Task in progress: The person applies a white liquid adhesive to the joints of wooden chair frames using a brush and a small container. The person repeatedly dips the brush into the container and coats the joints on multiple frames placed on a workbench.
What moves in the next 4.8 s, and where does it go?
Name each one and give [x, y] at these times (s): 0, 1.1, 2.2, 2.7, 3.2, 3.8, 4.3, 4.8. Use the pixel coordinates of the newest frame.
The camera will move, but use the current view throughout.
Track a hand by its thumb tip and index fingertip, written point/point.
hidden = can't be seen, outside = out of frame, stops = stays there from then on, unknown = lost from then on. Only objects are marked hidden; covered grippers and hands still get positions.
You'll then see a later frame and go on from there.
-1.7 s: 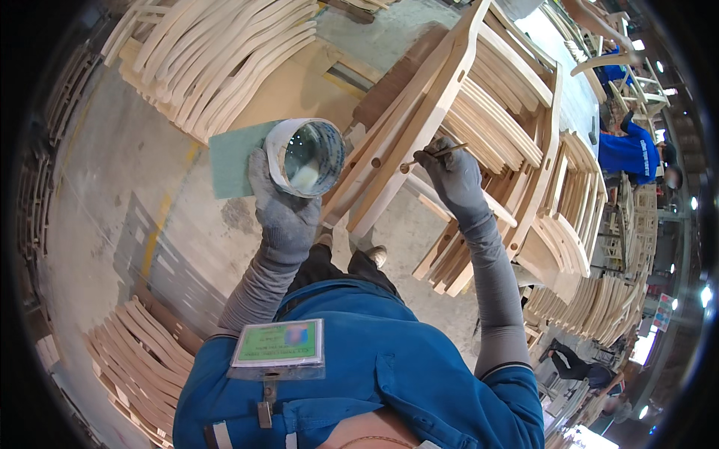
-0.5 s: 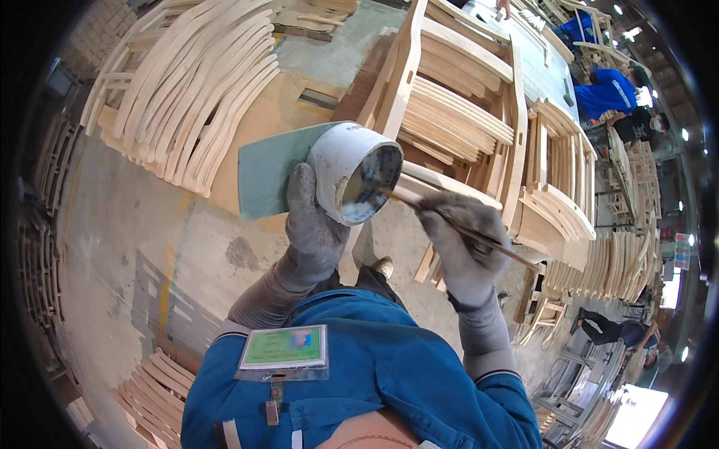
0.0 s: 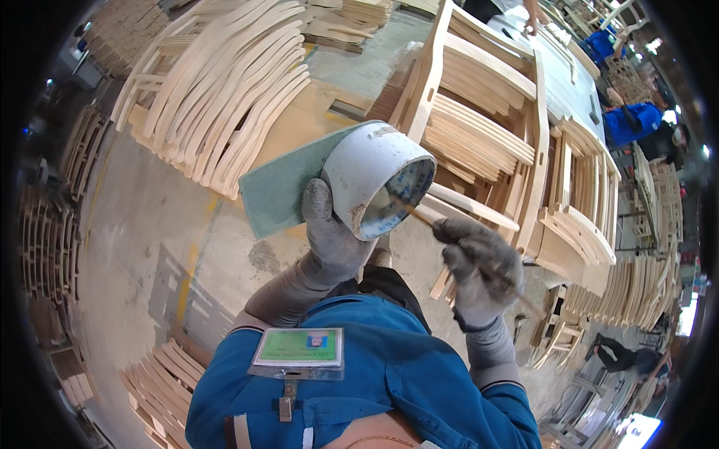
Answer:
small white glue cup: [380, 180] [336, 153] [325, 164] [369, 151] [374, 148] [414, 149] [391, 142] [377, 145]
thin wooden glue brush: [466, 249] [477, 74] [463, 75] [470, 130] [456, 227] [490, 186] [571, 151] [557, 142]
green sandpaper sheet: [292, 186] [281, 165] [266, 179] [305, 156] [295, 166] [353, 143] [340, 127] [323, 133]
left hand: [315, 182]/[354, 137] [356, 170]/[293, 154] [343, 184]/[283, 165] [321, 159]/[336, 132] [319, 177]/[343, 133] [363, 144]/[390, 126] [358, 138]/[374, 122] [336, 141]/[362, 124]
right hand: [442, 260]/[463, 245] [471, 73]/[468, 73] [455, 79]/[452, 77] [488, 129]/[491, 118] [485, 253]/[480, 248] [512, 209]/[517, 198] [566, 146]/[568, 151] [550, 141]/[555, 143]

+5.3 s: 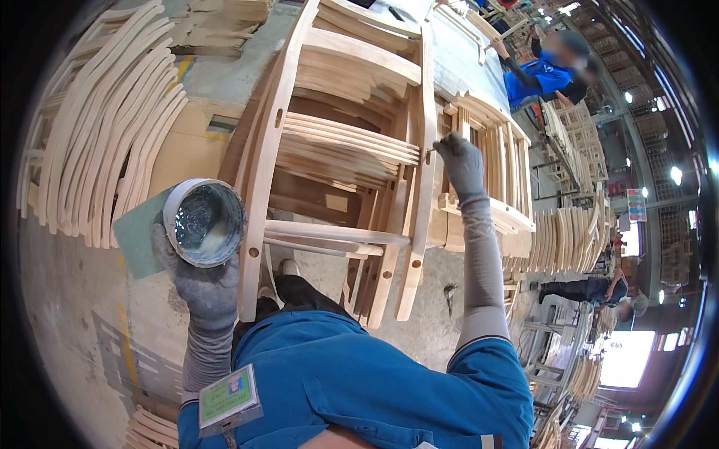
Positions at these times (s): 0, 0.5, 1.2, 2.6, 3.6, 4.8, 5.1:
small white glue cup: [203, 222] [201, 245] [287, 267] [485, 316] [474, 317] [468, 321] [470, 323]
thin wooden glue brush: [445, 146] [444, 198] [445, 327] [510, 365] [505, 344] stops
green sandpaper sheet: [144, 236] [140, 255] [243, 248] [481, 304] [462, 308] stops
left hand: [167, 245]/[175, 211] [181, 267]/[161, 230] [260, 259]/[282, 234] [483, 307]/[491, 301] [468, 308]/[479, 302] [460, 313]/[471, 304] [463, 313]/[475, 307]
right hand: [437, 146]/[444, 147] [439, 207]/[436, 203] [436, 328]/[446, 320] [510, 360]/[515, 357] [502, 342]/[506, 339] [499, 346]/[502, 342] [500, 347]/[503, 344]

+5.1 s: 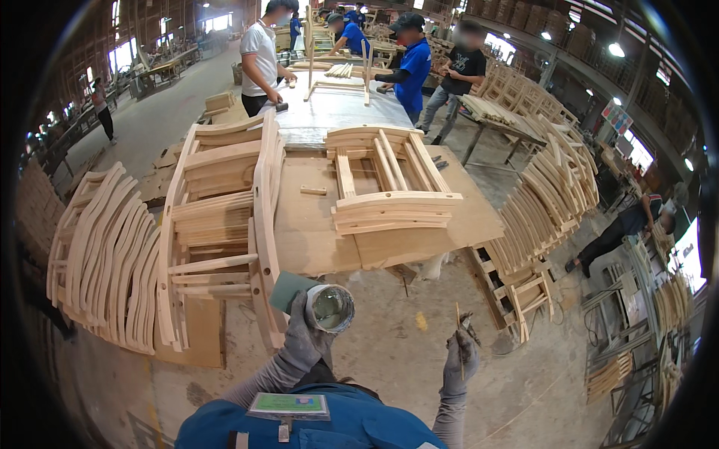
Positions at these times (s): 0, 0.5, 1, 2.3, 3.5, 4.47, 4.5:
small white glue cup: [329, 309] [332, 311] [333, 311] [339, 316] [391, 284] [405, 153] [404, 151]
thin wooden glue brush: [461, 341] [460, 342] [460, 343] [460, 340] [504, 336] [447, 166] [445, 167]
green sandpaper sheet: [291, 293] [294, 295] [295, 295] [301, 298] [353, 265] [373, 149] [373, 147]
left hand: [299, 294]/[328, 289] [302, 295]/[331, 292] [305, 296]/[333, 292] [310, 299]/[339, 297] [362, 268]/[386, 265] [378, 144]/[395, 145] [377, 143]/[394, 143]
right hand: [453, 341]/[457, 336] [453, 342]/[456, 336] [453, 342]/[456, 336] [454, 341]/[456, 336] [503, 337]/[504, 329] [438, 168]/[446, 163] [435, 169]/[443, 163]

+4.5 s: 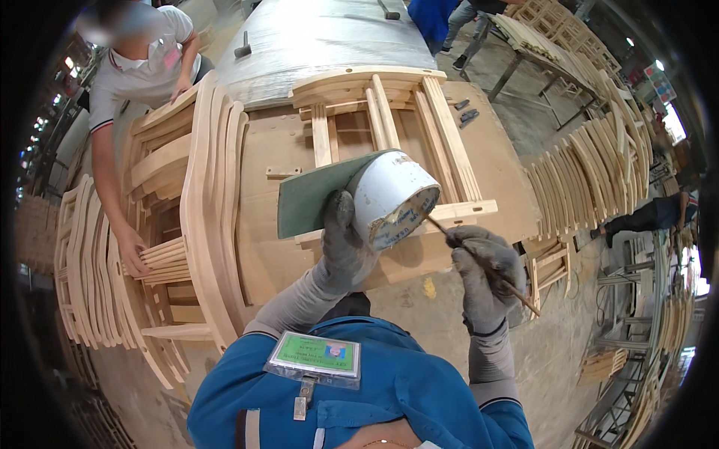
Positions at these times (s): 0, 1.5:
small white glue cup: [394, 199] [279, 228]
thin wooden glue brush: [477, 259] [395, 199]
green sandpaper sheet: [321, 196] [235, 246]
left hand: [326, 195]/[375, 167] [241, 249]/[252, 227]
right hand: [455, 258]/[475, 250] [378, 206]/[389, 204]

